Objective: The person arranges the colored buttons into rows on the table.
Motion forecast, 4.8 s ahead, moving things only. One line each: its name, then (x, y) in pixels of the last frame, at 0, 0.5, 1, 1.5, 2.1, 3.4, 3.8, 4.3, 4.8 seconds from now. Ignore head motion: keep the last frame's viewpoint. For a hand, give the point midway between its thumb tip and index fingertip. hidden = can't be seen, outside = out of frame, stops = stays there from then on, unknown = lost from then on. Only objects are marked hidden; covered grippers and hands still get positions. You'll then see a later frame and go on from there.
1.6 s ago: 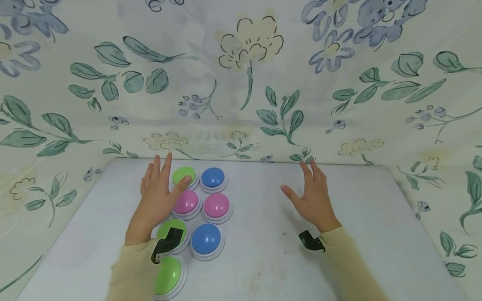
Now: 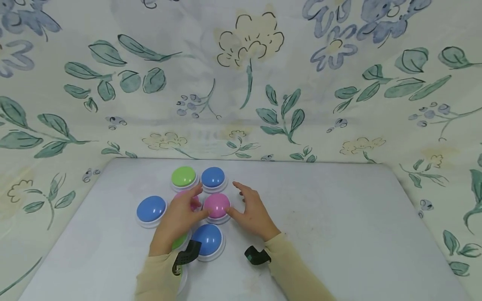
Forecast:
pink button with white base: (217, 207) (217, 207) (217, 207) (219, 206) (229, 202) (259, 195) (272, 195) (287, 194) (299, 195)
left hand: (195, 196) (199, 204) (202, 206) (204, 206) (212, 203) (242, 195) (254, 195) (269, 193) (281, 194)
right hand: (219, 194) (213, 204) (213, 207) (214, 206) (225, 201) (254, 195) (266, 195) (280, 195) (292, 196)

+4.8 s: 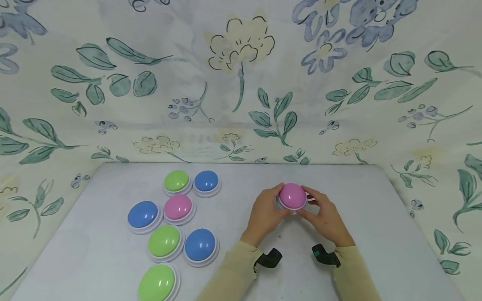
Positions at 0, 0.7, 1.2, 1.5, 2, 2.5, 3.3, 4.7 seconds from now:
pink button with white base: (292, 197) (306, 195) (312, 197) (314, 198) (315, 198) (316, 200) stops
left hand: (274, 196) (288, 194) (293, 195) (296, 197) unknown
right hand: (286, 198) (298, 197) (303, 197) (305, 197) (307, 199) (307, 200) (307, 200) (289, 196)

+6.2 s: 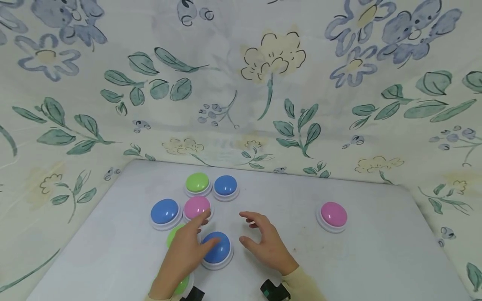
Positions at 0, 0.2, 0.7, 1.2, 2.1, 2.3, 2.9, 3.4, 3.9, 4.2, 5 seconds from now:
blue button with white base: (216, 249) (216, 249) (216, 248) (217, 249) (219, 247) (221, 244) (232, 236) (243, 228) (256, 221) (262, 218) (277, 211)
left hand: (204, 222) (200, 230) (202, 244) (202, 247) (205, 245) (207, 243) (219, 233) (229, 226) (239, 219) (245, 216) (261, 209)
right hand: (228, 224) (222, 228) (214, 238) (210, 243) (213, 241) (216, 239) (227, 232) (237, 226) (249, 219) (254, 217) (269, 211)

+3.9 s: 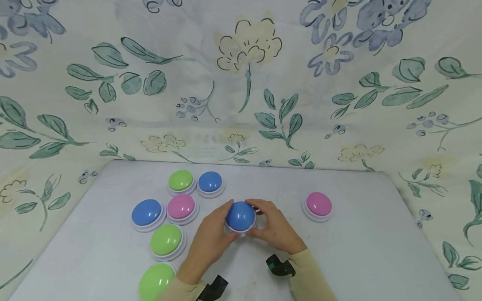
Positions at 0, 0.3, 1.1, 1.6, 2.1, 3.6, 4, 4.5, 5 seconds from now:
blue button with white base: (241, 217) (247, 213) (263, 205) (269, 203) (273, 202) (285, 203) stops
left hand: (223, 216) (230, 212) (246, 205) (252, 202) (256, 201) (269, 200) stops
right hand: (234, 215) (239, 213) (255, 206) (261, 203) (266, 202) (278, 202) stops

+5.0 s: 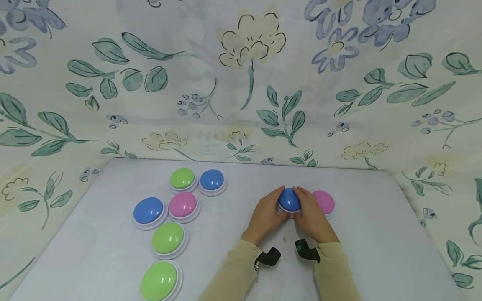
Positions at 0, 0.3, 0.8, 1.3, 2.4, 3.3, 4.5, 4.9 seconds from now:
left hand: (273, 198) (273, 198) (266, 191) (254, 189) (201, 201) (151, 229) (148, 274) (146, 280)
right hand: (282, 200) (282, 199) (277, 197) (263, 200) (227, 210) (188, 241) (165, 267) (160, 273)

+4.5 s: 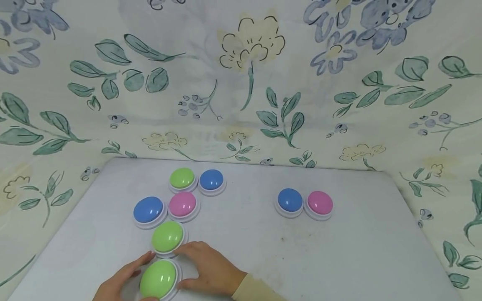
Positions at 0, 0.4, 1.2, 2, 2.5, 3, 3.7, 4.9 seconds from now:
green button with white base: (160, 280) (160, 280) (160, 280) (164, 276) (168, 269) (177, 258) (191, 242) (216, 218)
left hand: (148, 272) (146, 278) (147, 282) (150, 278) (158, 268) (168, 256) (179, 241) (200, 217)
right hand: (165, 265) (160, 271) (158, 274) (161, 270) (166, 262) (174, 251) (186, 236) (210, 216)

